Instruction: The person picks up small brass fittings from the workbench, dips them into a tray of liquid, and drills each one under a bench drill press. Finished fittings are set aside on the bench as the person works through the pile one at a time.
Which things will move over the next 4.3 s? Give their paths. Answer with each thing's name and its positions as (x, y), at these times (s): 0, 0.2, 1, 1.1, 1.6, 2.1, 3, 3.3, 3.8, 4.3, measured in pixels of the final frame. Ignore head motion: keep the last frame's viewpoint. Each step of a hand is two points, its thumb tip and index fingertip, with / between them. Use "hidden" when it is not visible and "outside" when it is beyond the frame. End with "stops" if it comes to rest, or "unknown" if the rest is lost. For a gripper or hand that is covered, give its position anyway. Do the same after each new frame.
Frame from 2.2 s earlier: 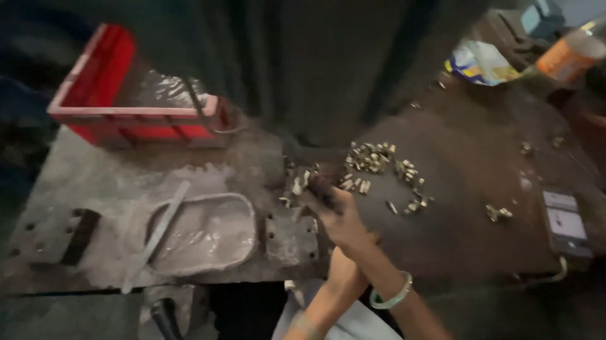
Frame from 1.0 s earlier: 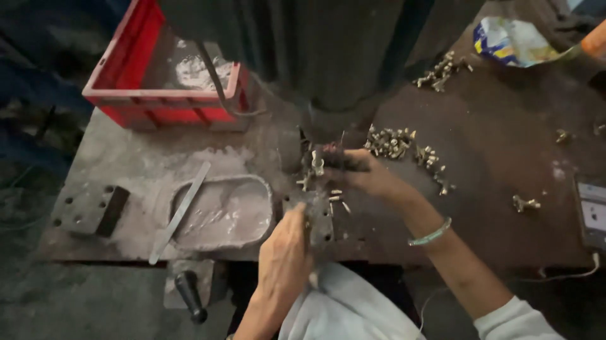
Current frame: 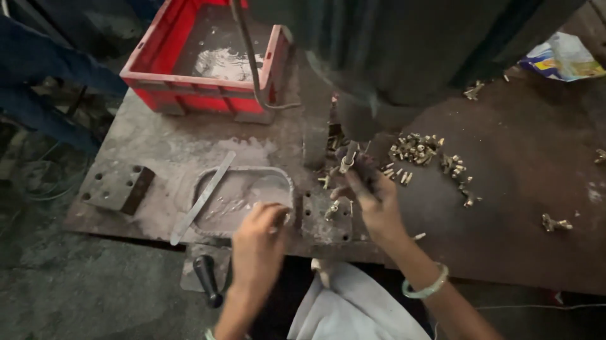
dark hand tool with metal tip: (362, 170) (359, 171) (356, 173) (361, 176) (416, 160) (392, 207) (357, 184) (362, 171) (358, 169) (359, 175)
small brass fitting: (286, 218) (293, 219) (320, 223) (324, 216) (303, 216) hidden hidden hidden hidden hidden
left hand: (285, 221)/(288, 209) (271, 219)/(275, 210) (317, 238)/(313, 228) (322, 232)/(318, 223) (315, 218)/(303, 203) (327, 210)/(320, 199) (344, 191)/(332, 177) (338, 179)/(332, 155) (330, 187)/(321, 177) (317, 219)/(315, 196)
right hand: (348, 175)/(340, 170) (346, 176)/(338, 170) (344, 179)/(338, 173) (350, 178)/(346, 167) (396, 165)/(403, 149) (379, 208)/(376, 206) (348, 199)/(345, 186) (348, 178)/(344, 164) (346, 179)/(340, 173) (345, 178)/(339, 171)

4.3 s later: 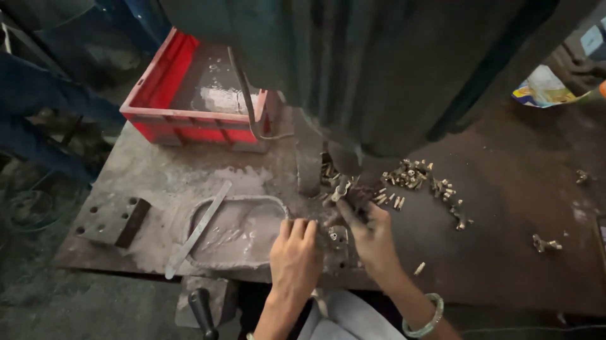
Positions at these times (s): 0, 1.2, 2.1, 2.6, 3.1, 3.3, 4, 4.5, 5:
dark hand tool with metal tip: (356, 200) (357, 203) (347, 277) (357, 267) (355, 265) (355, 269) (352, 226) (351, 217) (358, 192)
left hand: (316, 245)/(313, 222) (306, 256)/(299, 235) (326, 276)/(324, 264) (334, 267)/(330, 252) (328, 266)/(319, 254) (330, 278)/(322, 262) (310, 237)/(315, 221) (336, 236)/(324, 216) (290, 203)/(293, 191)
right hand: (342, 203)/(336, 196) (342, 204)/(336, 199) (359, 304)/(342, 280) (351, 276)/(344, 269) (347, 272)/(345, 266) (347, 283)/(346, 270) (352, 243)/(352, 232) (342, 228)/(338, 215) (348, 205)/(342, 202)

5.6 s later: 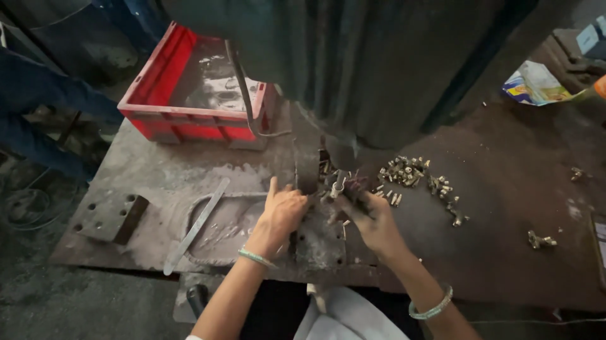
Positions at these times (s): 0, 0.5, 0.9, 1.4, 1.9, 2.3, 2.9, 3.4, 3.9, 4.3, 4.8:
dark hand tool with metal tip: (352, 192) (351, 193) (350, 191) (348, 197) (352, 178) (350, 195) (350, 195) (355, 188) (355, 192) stops
small brass fitting: hidden hidden hidden hidden hidden hidden (272, 242) (306, 253) (311, 247) (314, 242) (318, 236)
left hand: (295, 217)/(298, 210) (313, 248)/(319, 222) (366, 207)/(380, 193) (394, 233)/(386, 215) (391, 263)/(393, 252) (343, 289)/(350, 275) (268, 241)/(270, 233) (304, 270)/(299, 260) (324, 255)/(319, 240) (321, 250)/(326, 228) (318, 247)/(319, 224)
right hand: (340, 201)/(334, 196) (339, 203)/(335, 196) (346, 211)/(351, 199) (347, 213)/(353, 199) (353, 196)/(349, 181) (341, 204)/(334, 192) (339, 201)/(333, 197) (343, 202)/(341, 199) (341, 200)/(338, 197) (340, 200)/(336, 193) (338, 202)/(335, 199)

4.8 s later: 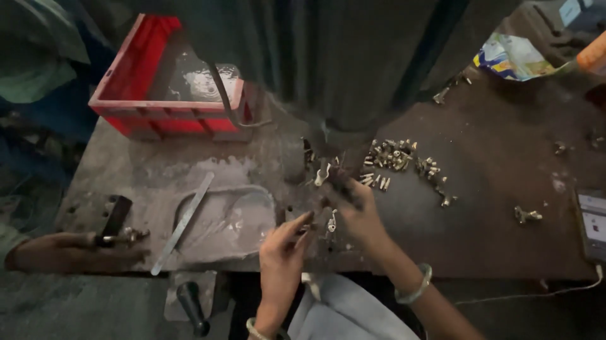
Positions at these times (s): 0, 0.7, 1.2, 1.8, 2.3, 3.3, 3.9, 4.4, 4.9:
dark hand tool with metal tip: (339, 182) (339, 180) (337, 183) (339, 192) (358, 273) (339, 191) (338, 196) (336, 190) (335, 179)
small brass fitting: (307, 228) (319, 245) (319, 249) hidden hidden hidden hidden hidden hidden
left hand: (307, 239)/(307, 216) (316, 253)/(311, 235) (316, 257)/(311, 240) (303, 211)/(307, 187) (299, 274)/(306, 257) (323, 195)/(316, 179) (357, 271)/(357, 253) (375, 171)/(377, 168) (360, 257)/(357, 244)
right hand: (325, 193)/(321, 189) (324, 189)/(321, 185) (325, 188)/(319, 185) (330, 202)/(326, 194) (355, 279)/(350, 265) (328, 201)/(323, 188) (324, 194)/(316, 188) (320, 200)/(320, 189) (325, 189)/(320, 187)

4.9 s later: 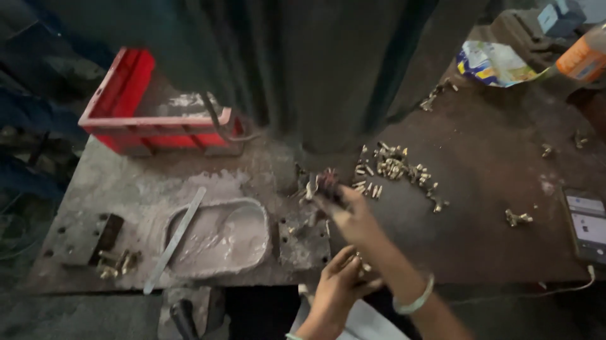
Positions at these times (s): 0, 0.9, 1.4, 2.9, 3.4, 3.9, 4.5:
dark hand tool with metal tip: (328, 189) (331, 182) (309, 180) (305, 180) (309, 179) (304, 180) (311, 184)
small brass fitting: (364, 265) hidden hidden (299, 249) (294, 231) hidden hidden
left hand: (357, 265)/(354, 253) (348, 233)/(348, 221) (325, 281)/(328, 269) (300, 265)/(295, 257) (308, 264)/(304, 242) (313, 255)/(301, 232) (301, 248)/(302, 224)
right hand: (318, 199)/(313, 197) (325, 198)/(317, 196) (293, 200)/(293, 190) (290, 178)/(295, 187) (297, 172)/(301, 194) (291, 176)/(295, 186) (290, 186)/(296, 180)

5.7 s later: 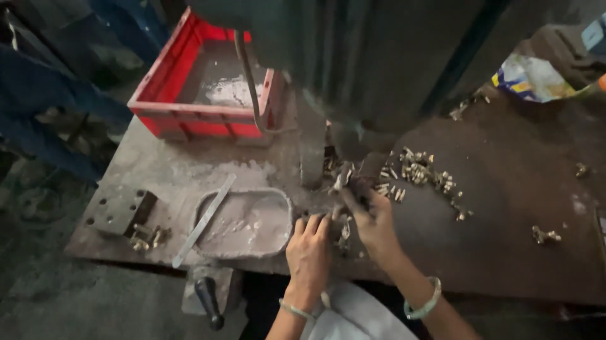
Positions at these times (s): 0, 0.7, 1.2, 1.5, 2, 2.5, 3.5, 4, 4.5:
dark hand tool with metal tip: (356, 187) (357, 185) (357, 190) (358, 188) (358, 182) (358, 190) (350, 203) (389, 225) (383, 232)
small brass fitting: hidden hidden hidden (316, 226) (311, 191) (309, 185) (335, 224) (348, 243) (344, 250)
left hand: (324, 241)/(329, 216) (325, 240)/(329, 214) (325, 237)/(329, 213) (323, 242)/(315, 224) (312, 208)/(296, 181) (307, 202)/(284, 175) (337, 225)/(336, 209) (332, 256)/(325, 241) (332, 259)/(333, 252)
right hand: (343, 194)/(337, 190) (344, 193)/(339, 190) (344, 195)/(340, 194) (344, 196)/(340, 195) (347, 194)/(341, 190) (347, 199)/(341, 191) (360, 222)/(355, 212) (383, 248)/(378, 231) (379, 263)/(376, 249)

